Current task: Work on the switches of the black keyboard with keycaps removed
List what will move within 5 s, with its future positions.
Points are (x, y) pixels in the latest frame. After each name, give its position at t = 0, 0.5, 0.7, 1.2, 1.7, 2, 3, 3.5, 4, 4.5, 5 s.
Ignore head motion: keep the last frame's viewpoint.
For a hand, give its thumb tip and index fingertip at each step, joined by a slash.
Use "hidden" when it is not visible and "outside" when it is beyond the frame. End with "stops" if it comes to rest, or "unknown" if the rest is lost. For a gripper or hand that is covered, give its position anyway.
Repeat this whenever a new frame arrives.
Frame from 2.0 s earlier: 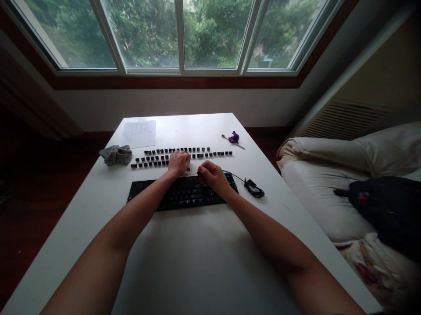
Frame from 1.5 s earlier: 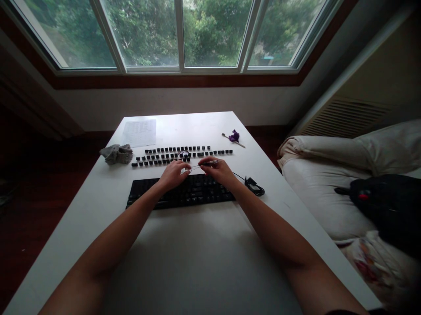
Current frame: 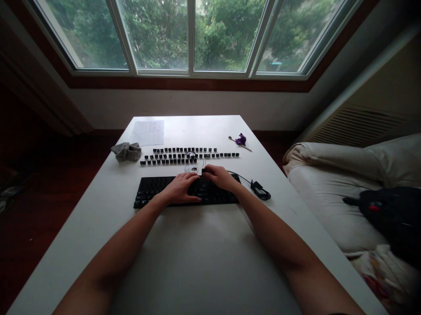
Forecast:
wire keycap puller with black handle: (204, 172) (204, 178) (207, 180) (202, 176) (203, 178) (208, 178) (204, 178) (204, 180) (207, 180) (208, 180) (218, 175)
right hand: (204, 174)/(204, 175) (207, 184)/(203, 184) (211, 183)/(207, 183) (202, 181)/(199, 181) (202, 179)/(205, 181) (208, 176)/(212, 179) (204, 178)/(202, 178) (204, 183)/(201, 181) (205, 180)/(205, 182) (206, 178)/(206, 180) (215, 171)/(216, 175)

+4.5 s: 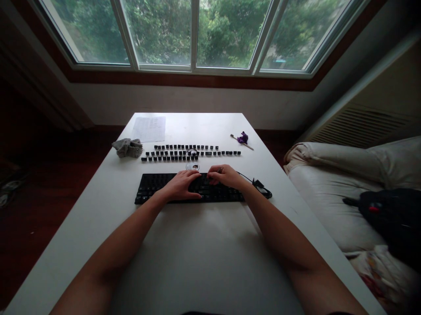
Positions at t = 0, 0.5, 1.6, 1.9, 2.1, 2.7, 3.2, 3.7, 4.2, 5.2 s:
wire keycap puller with black handle: (210, 178) (220, 173) (210, 169) (210, 168) (211, 167) (211, 171) (210, 176) (213, 167) hidden hidden
wide black keycap: hidden (218, 178) (198, 173) (198, 173) (197, 173) (199, 172) (202, 174) (204, 164) (202, 156) (200, 157)
left hand: (201, 198)/(203, 176) (201, 198)/(203, 176) (199, 177)/(198, 170) (200, 178)/(199, 170) (200, 177)/(198, 170) (199, 176)/(195, 174) (200, 177)/(197, 175) (198, 178)/(199, 176) (207, 197)/(206, 187) (205, 198)/(208, 185)
right hand: (208, 176)/(209, 178) (218, 169)/(218, 173) (213, 165)/(210, 165) (214, 164)/(211, 165) (216, 163)/(213, 162) (211, 168)/(209, 173) (204, 178)/(203, 174) (209, 167)/(209, 164) (206, 158)/(205, 155) (202, 159)/(203, 156)

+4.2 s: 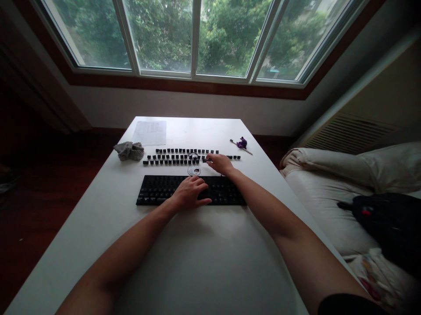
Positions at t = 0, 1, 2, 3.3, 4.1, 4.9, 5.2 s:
wire keycap puller with black handle: hidden hidden (212, 158) (218, 169) (213, 171) (212, 181) (218, 179)
right hand: (208, 163)/(207, 159) (204, 163)/(205, 160) (209, 152)/(206, 152) (218, 169)/(216, 166) (214, 170)/(212, 166) (212, 185)/(210, 184) (216, 176)/(218, 180)

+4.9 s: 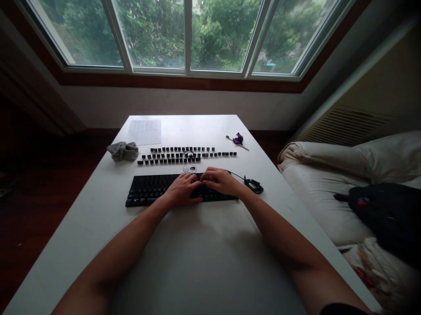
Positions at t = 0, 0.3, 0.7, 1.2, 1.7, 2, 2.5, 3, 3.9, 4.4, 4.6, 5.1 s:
wire keycap puller with black handle: (205, 179) (211, 177) (213, 176) (215, 174) (209, 176) (208, 177) (210, 176) (214, 172) hidden hidden hidden hidden
black keycap: hidden hidden hidden (214, 180) (201, 180) (201, 179) (199, 178) (195, 174) (199, 176) (204, 160) stops
left hand: (201, 199)/(203, 186) (201, 199)/(202, 187) (202, 200)/(203, 186) (201, 191)/(200, 184) (197, 185)/(200, 182) (195, 182)/(201, 180) (196, 182)/(200, 180) (196, 178)/(195, 172) (199, 181)/(198, 176) (202, 191)/(204, 190) stops
right hand: (205, 183)/(203, 182) (208, 174)/(211, 178) (213, 173)/(211, 176) (214, 171)/(214, 172) (211, 172)/(208, 174) (209, 173)/(206, 176) (212, 168)/(210, 173) (217, 168)/(215, 174) (202, 182)/(201, 177) (207, 162)/(206, 159) stops

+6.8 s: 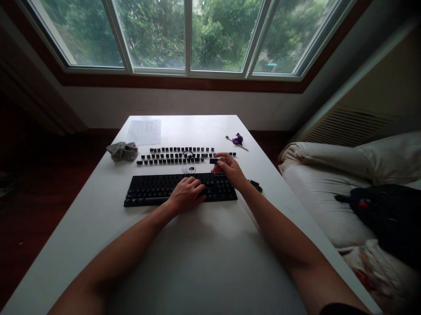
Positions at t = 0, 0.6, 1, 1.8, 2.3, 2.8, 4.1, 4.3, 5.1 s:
wire keycap puller with black handle: (214, 162) (213, 167) (211, 172) (208, 177) (210, 176) (211, 176) (216, 173) (215, 173) (205, 179)
black keycap: hidden hidden hidden hidden hidden hidden (212, 180) (211, 180) (200, 179)
left hand: (204, 196)/(205, 191) (204, 200)/(206, 187) (204, 200)/(205, 187) (204, 200)/(205, 187) (204, 200)/(205, 187) (204, 200)/(205, 187) (204, 200)/(205, 187) (204, 195)/(203, 186) (193, 184)/(199, 181)
right hand: (218, 162)/(216, 159) (217, 165)/(217, 165) (213, 167)/(213, 168) (213, 181)/(208, 179) (210, 177)/(210, 177) (210, 171)/(211, 173) (218, 165)/(219, 170) (218, 164)/(219, 170) (204, 179)/(206, 181)

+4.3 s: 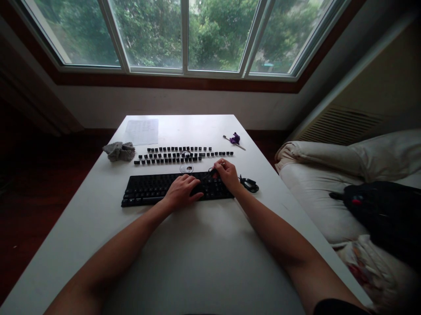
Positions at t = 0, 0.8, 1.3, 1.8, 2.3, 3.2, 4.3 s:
wire keycap puller with black handle: (212, 171) (203, 177) (204, 177) (207, 173) (210, 173) (212, 167) (210, 158)
black keycap: (209, 179) (197, 178) (195, 176) (193, 176) (197, 176) (205, 158) (203, 158)
left hand: (202, 194)/(201, 185) (191, 183)/(197, 180) (191, 183)/(197, 177) (194, 180)/(194, 175) (195, 181)/(194, 176) (200, 190)/(204, 190) (200, 192)/(204, 193)
right hand: (216, 163)/(216, 168) (202, 178)/(203, 180) (205, 174)/(206, 177) (205, 172)/(205, 178) (199, 182)/(197, 176) (207, 162)/(207, 158) (206, 155)/(204, 152)

